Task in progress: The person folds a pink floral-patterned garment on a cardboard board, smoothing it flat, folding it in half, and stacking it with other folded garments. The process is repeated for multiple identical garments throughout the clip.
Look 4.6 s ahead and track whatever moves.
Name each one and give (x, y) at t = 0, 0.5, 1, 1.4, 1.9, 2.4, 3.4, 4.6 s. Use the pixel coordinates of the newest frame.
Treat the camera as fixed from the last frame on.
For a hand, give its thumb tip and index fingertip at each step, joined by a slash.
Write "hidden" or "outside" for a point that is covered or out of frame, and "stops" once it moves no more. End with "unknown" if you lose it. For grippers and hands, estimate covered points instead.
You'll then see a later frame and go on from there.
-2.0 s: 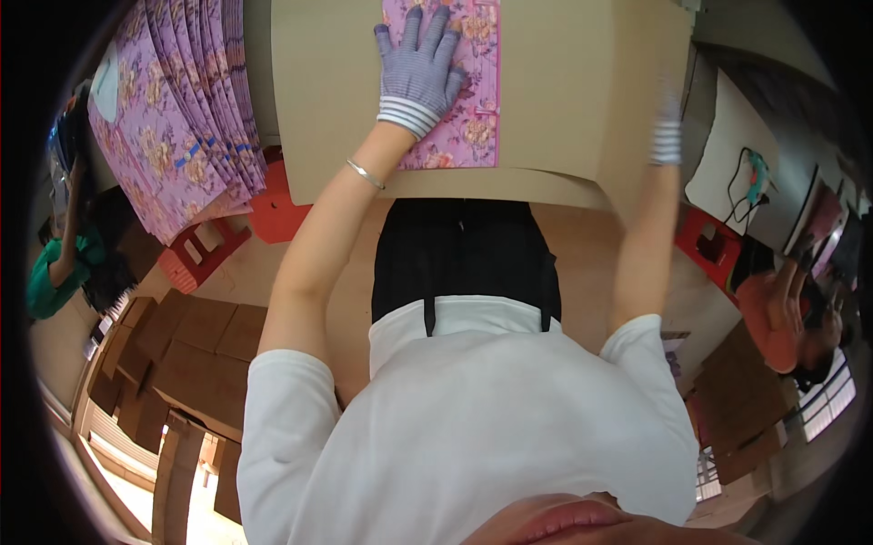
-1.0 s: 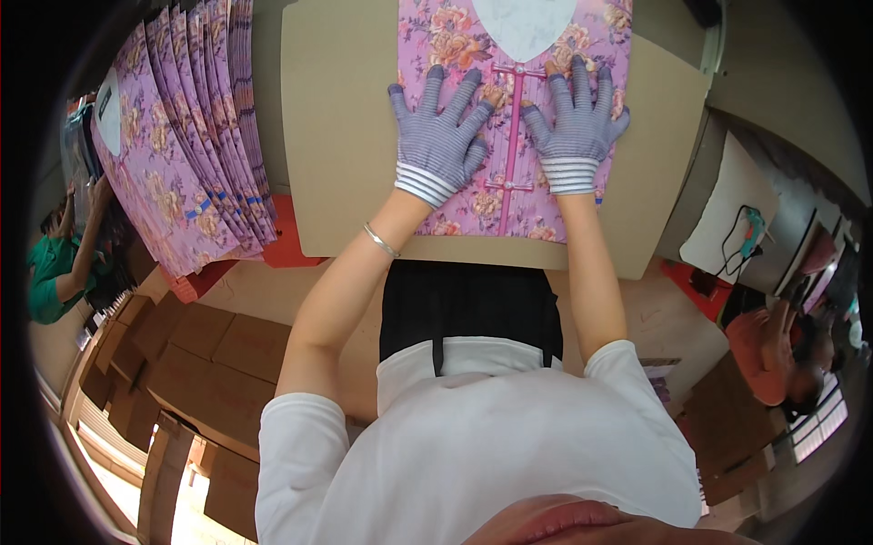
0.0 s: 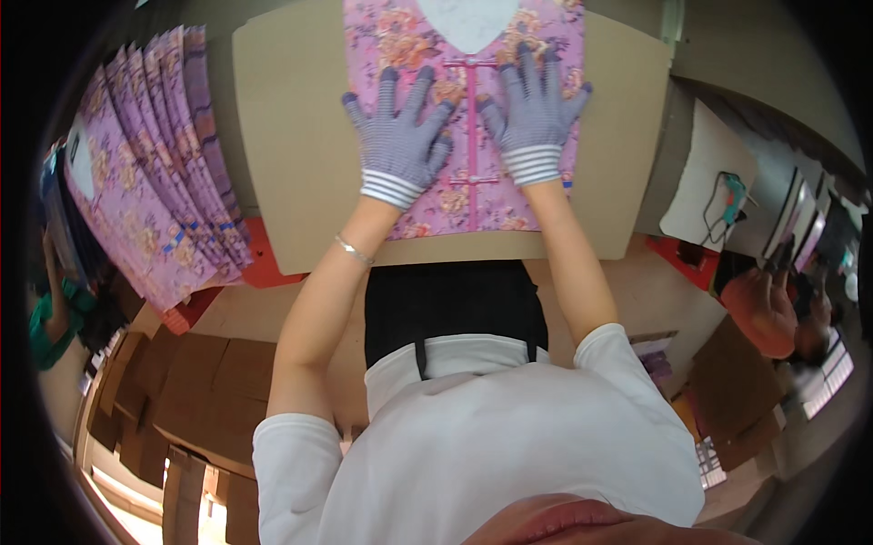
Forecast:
pink floral paper garment: (471, 98) (474, 97) (475, 110) (473, 146) (476, 136) (474, 148) (188, 204) (136, 214)
pink floral paper garment: hidden hidden hidden hidden hidden hidden (449, 153) (461, 138)
left hand: (441, 134)/(451, 100) (437, 136)/(443, 110) (432, 124)/(440, 96) (433, 179)/(442, 149) (441, 48)/(472, 5) (412, 72)/(430, 24) (193, 262)/(163, 247) (375, 203)/(368, 163)
right hand: (484, 107)/(500, 66) outside (488, 219)/(494, 187) (468, 244)/(467, 211) (504, 78)/(473, 50) (536, 59)/(530, 18) (353, 241)/(342, 200) (622, 150)/(649, 144)

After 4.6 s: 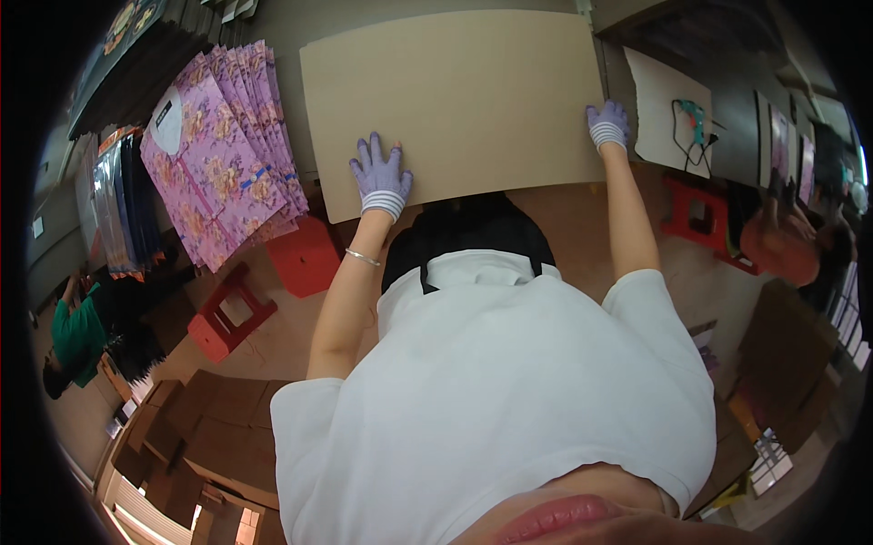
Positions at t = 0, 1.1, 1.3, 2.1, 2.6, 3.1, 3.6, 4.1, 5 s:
pink floral paper garment: (457, 106) (479, 89) (476, 94) (472, 94) (474, 110) (475, 118) (476, 130) (476, 123) (463, 78)
left hand: (403, 176)/(395, 145) (377, 97)/(366, 79) (468, 111)/(460, 84) (423, 100)/(404, 77) (360, 104)/(342, 81) (456, 130)/(448, 93) (456, 164)/(454, 123) (459, 166)/(455, 125) (460, 168)/(460, 132)
right hand: (584, 108)/(605, 99) (578, 89)/(582, 75) (491, 106)/(492, 85) (551, 91)/(556, 71) (615, 81)/(620, 62) (473, 152)/(479, 140) (478, 148)/(487, 139) (480, 150)/(489, 137) (482, 166)/(494, 135)

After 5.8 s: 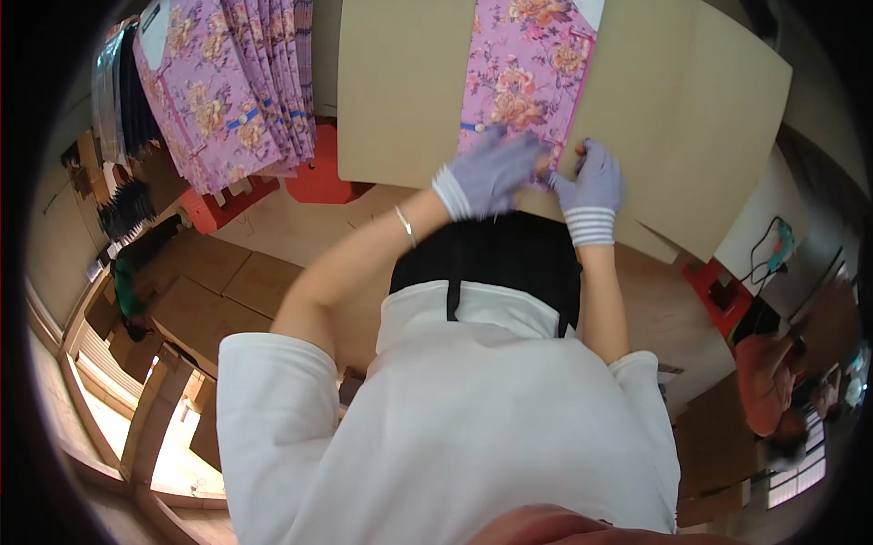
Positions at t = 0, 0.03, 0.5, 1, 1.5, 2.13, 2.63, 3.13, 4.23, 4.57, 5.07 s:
pink floral paper garment: (587, 57) (584, 57) (578, 66) (583, 71) (581, 77) (571, 105) (571, 109) (578, 73) (576, 82) (564, 89) (556, 83)
left hand: (517, 187)/(547, 148) (511, 216)/(539, 179) (525, 73)/(539, 33) (526, 79)/(538, 37) (523, 78)/(528, 41) (519, 67)/(532, 31) (516, 62)/(525, 29) (551, 94)/(572, 69) (537, 83)/(569, 64) (526, 100)/(559, 81) (522, 112)/(552, 88)
right hand: (546, 175)/(578, 147) (545, 175)/(578, 146) (708, 189)/(726, 176) (698, 86)/(714, 72) (604, 69)/(637, 52) (603, 63)/(631, 42) (585, 71)/(627, 48) (566, 96)/(595, 63) (552, 240)/(556, 207) (616, 224)/(602, 221) (687, 17)/(669, 18)

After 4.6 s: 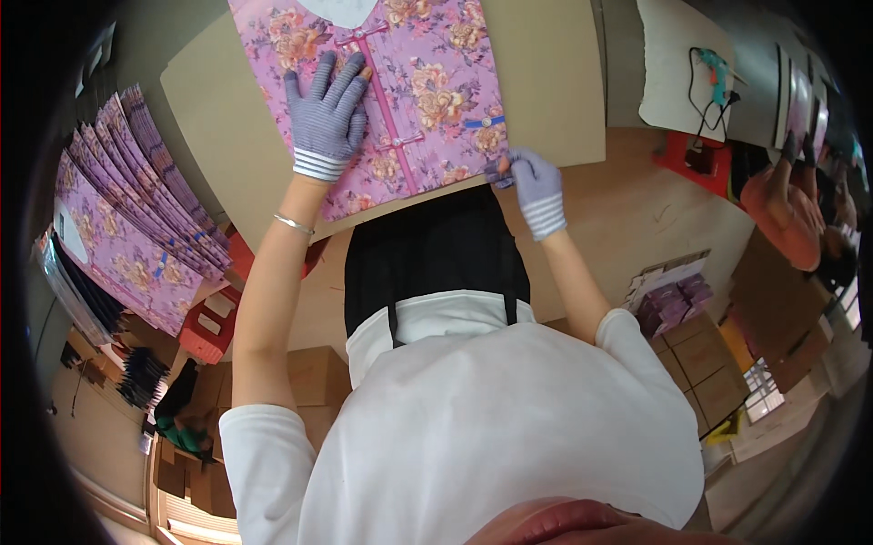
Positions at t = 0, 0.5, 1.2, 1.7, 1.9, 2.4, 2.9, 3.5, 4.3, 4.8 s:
pink floral paper garment: (375, 75) (371, 71) (378, 83) (356, 82) (227, 160) (131, 218) (124, 257) stops
pink floral paper garment: hidden hidden hidden hidden (423, 62) (423, 62) (368, 94) (374, 111) (377, 88) (371, 87)
left hand: (357, 107)/(371, 71) (361, 119)/(370, 81) (357, 101)/(371, 65) (318, 179)/(302, 177) (223, 255)/(201, 249) (142, 283)/(129, 286) (322, 176)/(287, 155) (222, 160)/(207, 144) (337, 109)/(302, 80) (264, 157)/(251, 134)
right hand: (516, 159)/(502, 164) outside (519, 156)/(505, 162) (497, 132)/(497, 129) (396, 161)/(381, 154) (494, 38)/(502, 25) (611, 68)/(626, 52) (614, 62)/(624, 35) (493, 47)/(489, 19) (599, 73)/(592, 49)

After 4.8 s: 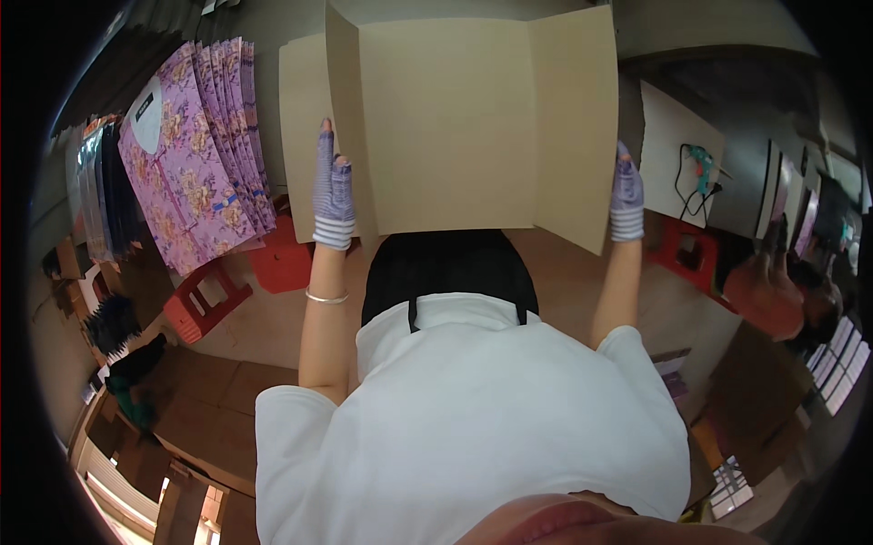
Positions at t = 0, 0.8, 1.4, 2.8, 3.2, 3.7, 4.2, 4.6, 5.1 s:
pink floral paper garment: (450, 125) (446, 132) (449, 144) (447, 101) (448, 83) (450, 92) (447, 89) (449, 98) (447, 105)
left hand: (348, 149)/(338, 130) (436, 139)/(430, 97) (427, 180)/(427, 134) (430, 183)/(436, 146) (427, 86)/(437, 43) (427, 171)/(440, 123) (421, 126)/(416, 95) (423, 137)/(417, 109) (422, 135)/(417, 108)
right hand: (606, 154)/(604, 135) (454, 169)/(459, 155) (453, 161)/(462, 154) (451, 182)/(467, 157) (453, 200)/(467, 171) (452, 195)/(465, 168) (469, 187)/(483, 161) (652, 126)/(639, 115) (465, 106)/(484, 80)

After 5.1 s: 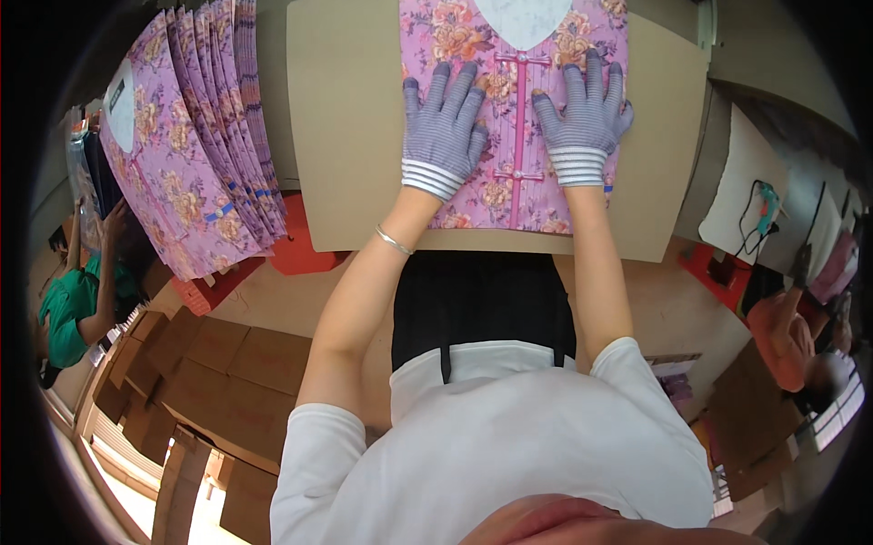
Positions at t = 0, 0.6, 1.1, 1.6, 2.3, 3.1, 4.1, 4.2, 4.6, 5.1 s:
pink floral paper garment: (520, 95) (519, 108) (521, 109) (515, 99) (516, 103) (508, 128) (502, 134) (457, 151) (176, 161) (168, 167)
left hand: (480, 127)/(476, 91) (483, 129)/(489, 93) (490, 138)/(506, 105) (479, 143)/(497, 121) (474, 130)/(500, 108) (454, 29)/outside (403, 199)/(385, 177) (358, 224)/(338, 199) (152, 242)/(141, 232) (433, 197)/(408, 158)
right hand: (537, 96)/(565, 69) (541, 96)/(568, 68) (540, 101)/(567, 71) (555, 25)/outside (527, 268)/(528, 226) (552, 66)/(517, 30) (582, 208)/(574, 212) (548, 217)/(543, 220) (385, 192)/(375, 168) (670, 166)/(696, 162)

